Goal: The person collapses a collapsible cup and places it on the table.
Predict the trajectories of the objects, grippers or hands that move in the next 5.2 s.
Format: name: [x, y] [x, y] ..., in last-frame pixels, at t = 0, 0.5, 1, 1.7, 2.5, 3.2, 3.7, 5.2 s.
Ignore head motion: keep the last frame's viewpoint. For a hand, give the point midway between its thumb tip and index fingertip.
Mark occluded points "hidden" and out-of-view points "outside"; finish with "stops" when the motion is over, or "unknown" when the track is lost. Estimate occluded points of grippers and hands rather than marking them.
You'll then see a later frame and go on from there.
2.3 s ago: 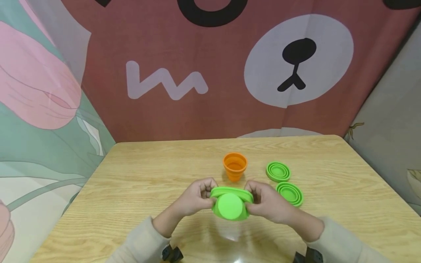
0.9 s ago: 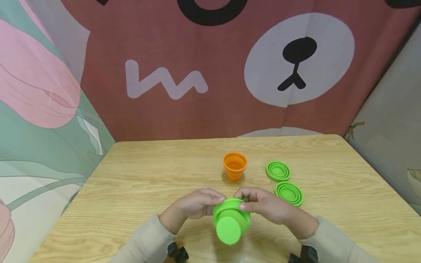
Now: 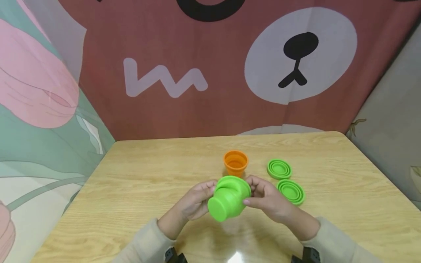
left hand: [221, 190] [219, 191] [220, 192] [222, 187] [224, 193] [227, 196] [230, 196] [226, 196]

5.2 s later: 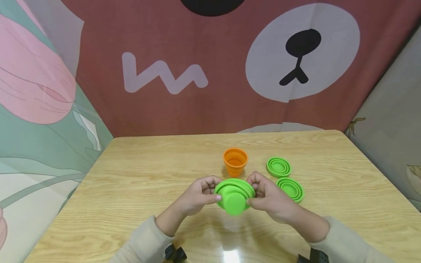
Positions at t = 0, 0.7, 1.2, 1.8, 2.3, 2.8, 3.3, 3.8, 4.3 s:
left hand: [226, 194] [225, 195] [230, 190] [225, 189] [224, 190] [225, 193] [227, 196] [228, 202] [232, 204]
right hand: [248, 197] [245, 196] [248, 190] [246, 194] [247, 197] [246, 198] [243, 199] [242, 202] [241, 207]

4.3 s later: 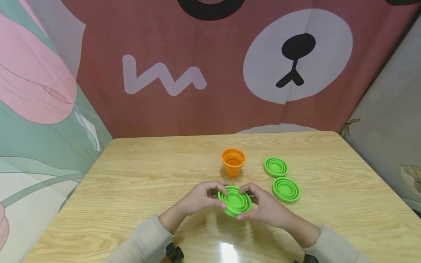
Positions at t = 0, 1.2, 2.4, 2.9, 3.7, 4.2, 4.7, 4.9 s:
green collapsible cup: [235, 201] [254, 193] [254, 186] [252, 187] [250, 182] stops
orange collapsible cup: [233, 162] [233, 162] [233, 162] [231, 168] [232, 185] [231, 199] stops
left hand: [229, 201] [220, 167] [227, 164] [224, 166] [221, 175] [222, 184] [223, 191] [223, 193]
right hand: [239, 205] [256, 189] [257, 187] [257, 184] [248, 176] [241, 192] [244, 193] [246, 194]

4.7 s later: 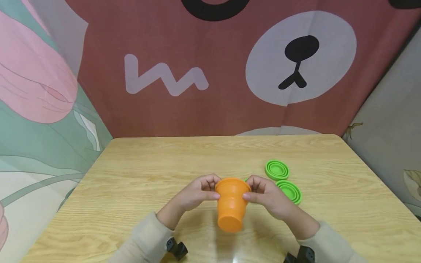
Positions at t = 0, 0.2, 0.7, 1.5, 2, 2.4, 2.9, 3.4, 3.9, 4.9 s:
orange collapsible cup: [232, 204] [233, 205] [233, 210] [233, 199] [234, 201] [231, 216] [231, 199] [232, 201] [231, 199] [229, 188]
left hand: [224, 193] [224, 196] [223, 200] [222, 195] [223, 198] [230, 203] [224, 192] [222, 194] [218, 192] [218, 181]
right hand: [245, 195] [248, 197] [247, 203] [246, 199] [249, 196] [241, 205] [248, 200] [248, 200] [246, 199] [242, 191]

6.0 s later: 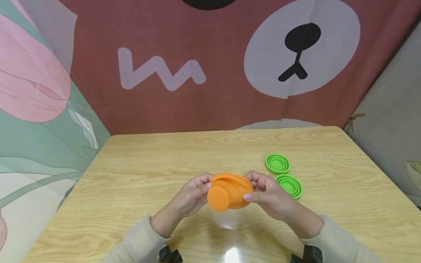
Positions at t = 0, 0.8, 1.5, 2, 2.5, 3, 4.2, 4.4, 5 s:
orange collapsible cup: [230, 191] [232, 189] [230, 189] [230, 195] [233, 198] [233, 198] [231, 197] [231, 202] [231, 185]
left hand: [216, 187] [220, 188] [219, 185] [222, 182] [227, 191] [229, 190] [221, 188] [226, 189] [222, 175]
right hand: [245, 192] [244, 183] [242, 185] [240, 186] [241, 191] [241, 197] [240, 189] [238, 191] [241, 188]

